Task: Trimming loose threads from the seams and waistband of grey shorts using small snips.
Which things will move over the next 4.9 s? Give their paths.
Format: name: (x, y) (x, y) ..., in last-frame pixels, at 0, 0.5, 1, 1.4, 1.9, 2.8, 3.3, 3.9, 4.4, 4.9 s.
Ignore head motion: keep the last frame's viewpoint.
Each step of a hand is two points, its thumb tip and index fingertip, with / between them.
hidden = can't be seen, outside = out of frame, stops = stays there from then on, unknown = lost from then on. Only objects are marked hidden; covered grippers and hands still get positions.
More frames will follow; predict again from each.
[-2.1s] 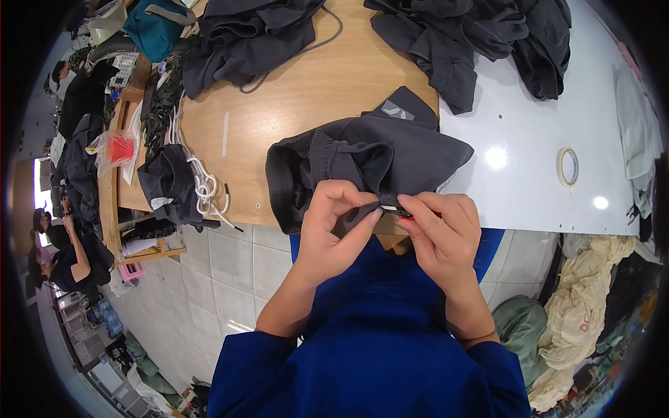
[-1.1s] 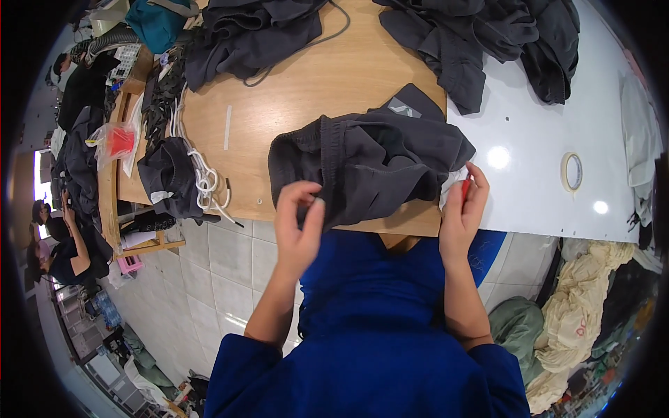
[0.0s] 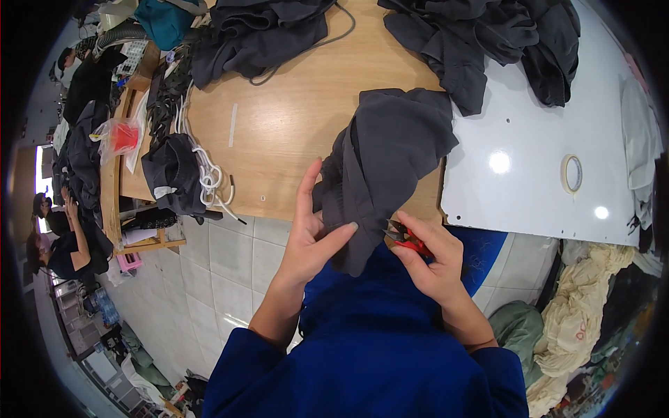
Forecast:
grey shorts: (383, 165) (380, 169) (382, 171) (381, 171) (329, 150) (340, 169) (341, 170) (349, 176) stops
red thread snips: (410, 240) (395, 239) (391, 238) (413, 233) (453, 178) (428, 208) (420, 241) (438, 243) (429, 229) (429, 227)
left hand: (350, 222)/(319, 164) (358, 236)/(319, 171) (362, 243)/(331, 172) (338, 228)/(323, 177) (370, 197)/(376, 179) (322, 214)/(328, 196) (340, 212)/(354, 178) (378, 212)/(339, 153) (381, 219)/(343, 160) (382, 219)/(349, 163)
right hand: (394, 249)/(400, 213) (396, 245)/(395, 223) (398, 244)/(392, 226) (409, 237)/(411, 215) (438, 170)/(451, 146) (410, 208)/(412, 185) (388, 236)/(398, 204) (410, 271)/(435, 220) (419, 232)/(431, 209) (416, 235)/(428, 211)

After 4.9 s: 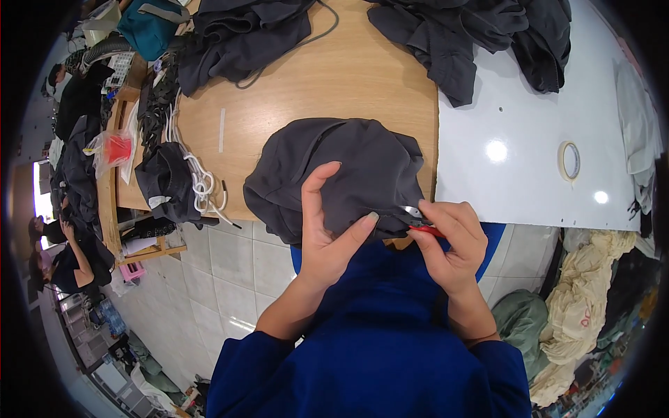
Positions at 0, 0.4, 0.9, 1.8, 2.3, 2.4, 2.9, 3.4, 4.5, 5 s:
red thread snips: (422, 225) (415, 262) (427, 265) (437, 241) (423, 237) (429, 236) (435, 233) (457, 220) (429, 235) (424, 239)
left hand: (373, 219)/(335, 163) (379, 220)/(350, 167) (372, 220)/(365, 201) (370, 216)/(363, 197) unknown
right hand: (409, 232)/(420, 208) (403, 236)/(407, 224) (402, 235)/(410, 226) (402, 258)/(429, 215) (409, 243)/(425, 215) (410, 244)/(428, 215) (419, 245)/(428, 220) (429, 244)/(442, 203) (415, 245)/(427, 216) (414, 246)/(425, 221)

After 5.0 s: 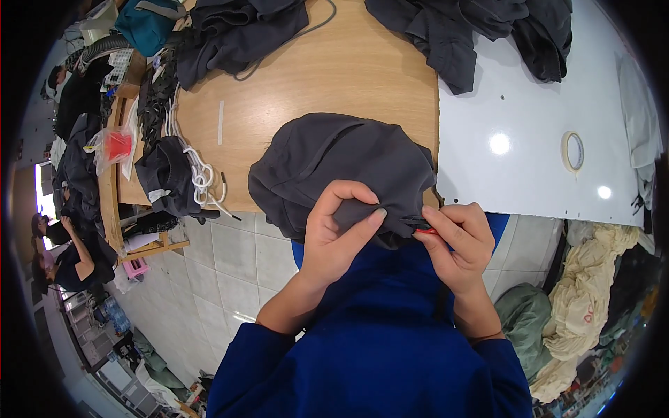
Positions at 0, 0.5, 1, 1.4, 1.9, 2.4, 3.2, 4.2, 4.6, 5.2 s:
red thread snips: (424, 228) (448, 233) (431, 313) (426, 267) (471, 255) (401, 233) (440, 229) (447, 240) (485, 243) (435, 218)
right hand: (415, 235)/(425, 209) (409, 239)/(431, 206) (395, 299)/(405, 277) (396, 237)/(407, 221) (430, 247)/(437, 242) (383, 217)/(395, 201) (413, 232)/(436, 196) (412, 246)/(430, 215) (452, 218)/(459, 215) (423, 227)/(434, 198)

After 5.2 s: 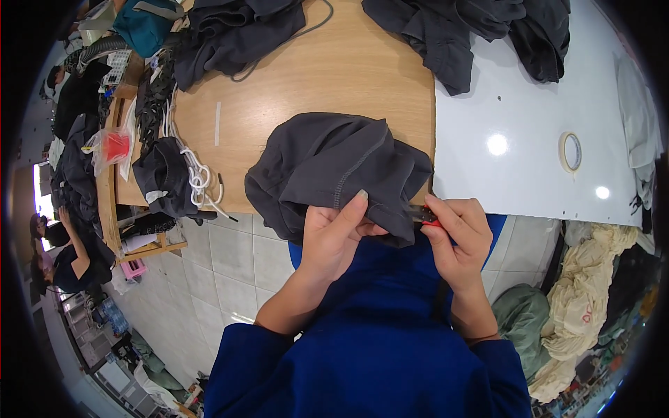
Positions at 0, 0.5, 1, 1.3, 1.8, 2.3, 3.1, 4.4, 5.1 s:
grey shorts: (338, 173) (337, 174) (338, 175) (338, 175) (339, 174) (353, 176) (354, 176) (343, 168) (346, 169)
red thread snips: (431, 219) (422, 224) (443, 223) (421, 244) (462, 251) (476, 196) (485, 188) (431, 260) (465, 226)
left hand: (355, 193)/(375, 185) (358, 198)/(374, 185) (361, 201)/(377, 191) (370, 208)/(391, 198) (356, 188)/(383, 185) (366, 188)/(356, 153) (371, 218)/(384, 236) (373, 193)/(361, 160) (387, 202)/(377, 182)
right hand: (419, 228)/(429, 199) (412, 233)/(422, 205) (418, 232)/(433, 203) (408, 231)/(405, 212) (439, 233)/(455, 237) (448, 194)/(464, 202) (466, 182)/(475, 186) (396, 261)/(403, 246) (426, 222)/(430, 218)

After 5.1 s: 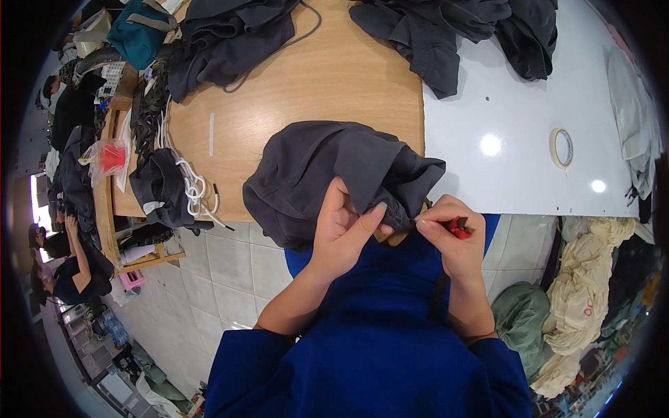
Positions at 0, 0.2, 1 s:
red thread snips: (457, 227) (453, 219) (439, 212)
left hand: (378, 207)/(367, 188) (380, 206)/(371, 188) (370, 196)/(360, 176)
right hand: (417, 225)/(421, 221) (419, 224)/(424, 224) (431, 221)/(438, 191)

